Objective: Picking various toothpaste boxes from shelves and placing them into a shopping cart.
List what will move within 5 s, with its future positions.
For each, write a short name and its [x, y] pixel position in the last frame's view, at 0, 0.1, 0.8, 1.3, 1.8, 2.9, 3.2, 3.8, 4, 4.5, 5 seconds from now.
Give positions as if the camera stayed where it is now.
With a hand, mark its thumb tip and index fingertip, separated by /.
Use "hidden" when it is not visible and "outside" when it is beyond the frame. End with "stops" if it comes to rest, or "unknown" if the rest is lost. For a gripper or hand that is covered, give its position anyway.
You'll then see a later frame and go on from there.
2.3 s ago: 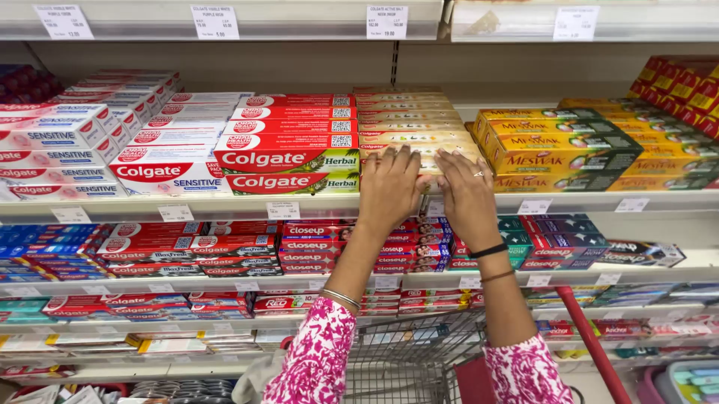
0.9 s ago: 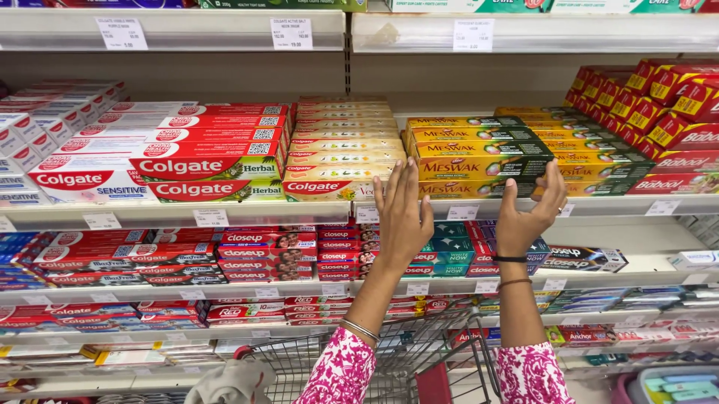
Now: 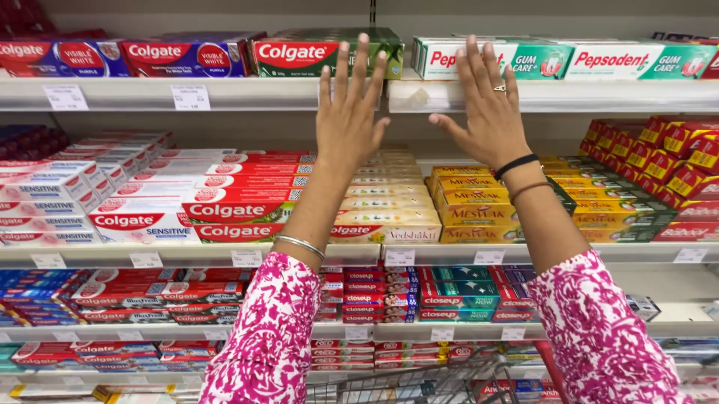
left hand: [389, 120]/[380, 51] [377, 115]/[372, 38] [364, 130]/[362, 57] [320, 292]/[313, 275] [262, 305]/[237, 287] [266, 278]/[256, 253] [264, 275]/[252, 249] [265, 273]/[251, 250] [265, 272]/[250, 253] [264, 275]/[248, 250] [270, 282]/[254, 255]
right hand: [429, 118]/[463, 49] [423, 121]/[453, 46] [398, 139]/[413, 77] [372, 292]/[375, 274] [330, 311]/[354, 281] [335, 270]/[352, 254] [340, 272]/[349, 254] [349, 271]/[348, 253] [348, 272]/[349, 252] [330, 278]/[344, 252] [314, 284]/[346, 254]

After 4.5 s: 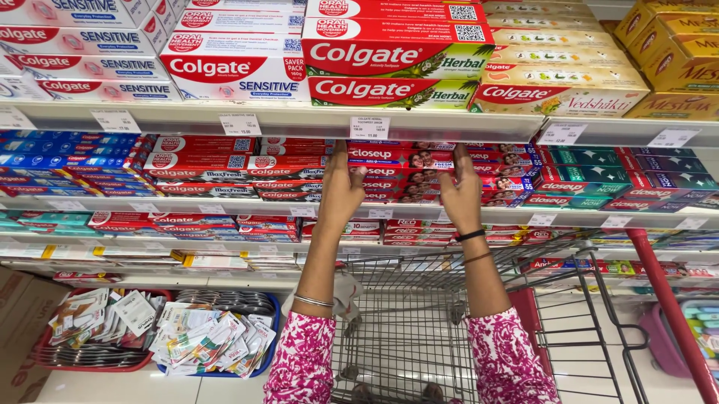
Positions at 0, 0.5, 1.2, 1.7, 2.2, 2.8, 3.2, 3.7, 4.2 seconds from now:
metal shopping cart with red handle: [472, 325] [472, 325] [472, 325] [472, 325] [472, 325] [472, 325] [472, 325] [483, 343] [467, 358]
left hand: [364, 167]/[342, 135] [365, 175]/[346, 142] [429, 204]/[420, 176] [494, 190]/[507, 154] [480, 196]/[496, 156] [495, 240]/[495, 205] [421, 360]/[406, 344] outside outside
right hand: [441, 172]/[459, 142] [422, 179]/[461, 144] [502, 199]/[530, 181] [529, 193]/[573, 154] [530, 190]/[562, 152] [527, 233]/[549, 212] [472, 363]/[469, 343] outside outside

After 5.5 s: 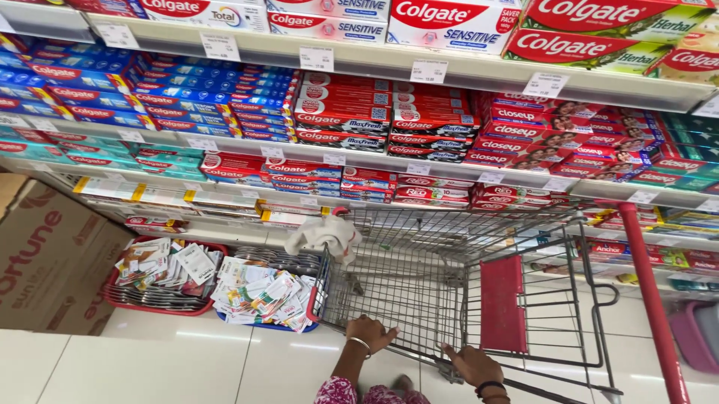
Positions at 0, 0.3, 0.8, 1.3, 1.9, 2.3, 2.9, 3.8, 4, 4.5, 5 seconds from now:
metal shopping cart with red handle: [466, 292] [466, 294] [425, 223] stops
white Colgate Total toothpaste box: hidden hidden hidden outside outside outside outside [364, 207] [391, 248] [398, 260] [380, 231]
left hand: [400, 330]/[377, 345] [395, 331]/[377, 343] [375, 296]/[373, 298] [332, 191]/[329, 189] [185, 14]/outside outside outside [342, 223]/[326, 211] [374, 254]/[362, 241] [387, 275]/[375, 274] [395, 262]/[398, 258]
right hand: [443, 343]/[460, 373] [440, 344]/[459, 373] [428, 287]/[427, 281] [370, 194]/[372, 185] [262, 32]/[259, 4] outside outside [402, 226]/[412, 219] [423, 268]/[430, 268] [421, 274]/[425, 270] [411, 247]/[413, 239]

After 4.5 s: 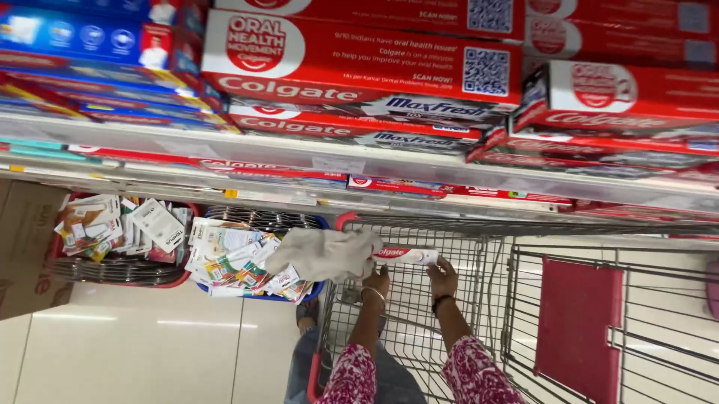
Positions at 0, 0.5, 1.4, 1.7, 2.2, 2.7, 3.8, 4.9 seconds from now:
white Colgate Total toothpaste box: [404, 256] [389, 243] stops
white Colgate Total toothpaste box: hidden hidden hidden hidden [170, 334] [397, 295] [385, 253] [385, 253]
left hand: [387, 262]/[372, 257] [404, 274]/[406, 263] unknown
right hand: [429, 263]/[434, 256] [426, 254]/[428, 240] unknown

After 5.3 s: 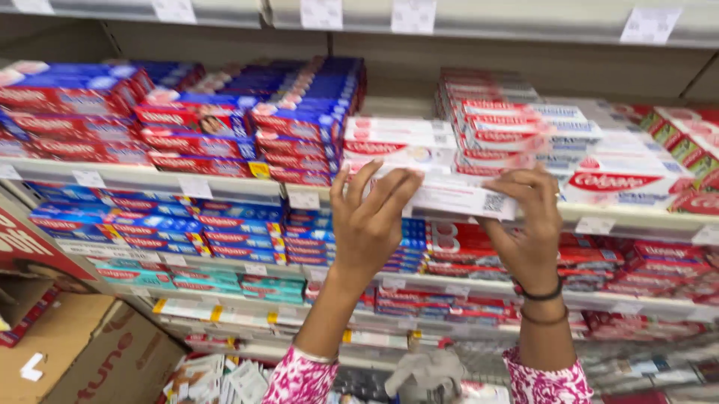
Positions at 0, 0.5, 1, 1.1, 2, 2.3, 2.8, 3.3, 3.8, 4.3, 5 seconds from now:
white Colgate Total toothpaste box: [438, 192] [500, 356] outside outside outside stops
left hand: [392, 194]/[412, 172] [468, 360]/[449, 348] outside outside [439, 370]/[444, 365] [358, 274]/[349, 252] [300, 162]/[279, 128] [316, 176]/[296, 144] [318, 179]/[292, 147] [317, 179]/[285, 147] [323, 184]/[291, 154]
right hand: [476, 211]/[486, 185] [533, 356]/[545, 350] outside outside [465, 351]/[463, 342] [394, 265]/[395, 256] [312, 140]/[315, 111] [321, 132]/[321, 116] [309, 156]/[310, 117] [308, 153]/[306, 123] [346, 144]/[352, 120]

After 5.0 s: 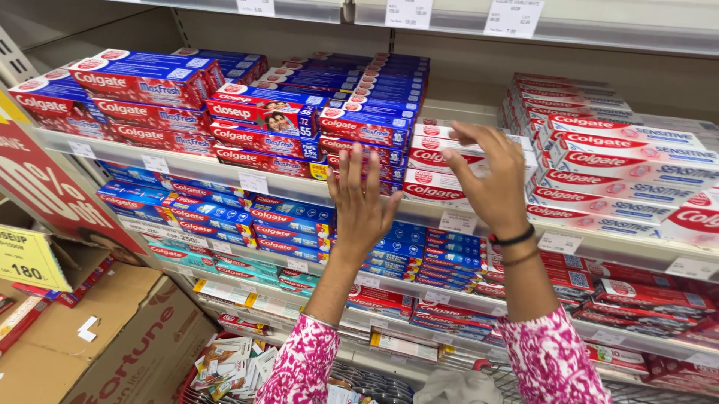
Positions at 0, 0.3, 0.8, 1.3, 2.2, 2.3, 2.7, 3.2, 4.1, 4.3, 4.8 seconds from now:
white Colgate Total toothpaste box: [455, 189] [466, 192] [466, 200] [522, 374] outside outside outside stops
white Colgate Total toothpaste box: [466, 156] [466, 156] [466, 156] [466, 156] [466, 156] [466, 156] [466, 156] [466, 156] [487, 152] [483, 177] [539, 354]
left hand: [400, 191]/[373, 155] [440, 218]/[443, 186] [433, 211]/[440, 209] [501, 372]/[468, 346] outside outside outside [471, 354]/[471, 354] [457, 159]/[465, 138] [453, 186]/[467, 163] [502, 367]/[474, 331]
right hand: [442, 153]/[452, 127] [477, 216]/[485, 187] [488, 225]/[492, 211] [568, 382]/[580, 372] outside outside outside [518, 340]/[512, 331] [519, 176]/[516, 137] [519, 196]/[524, 177] [566, 372]/[591, 355]

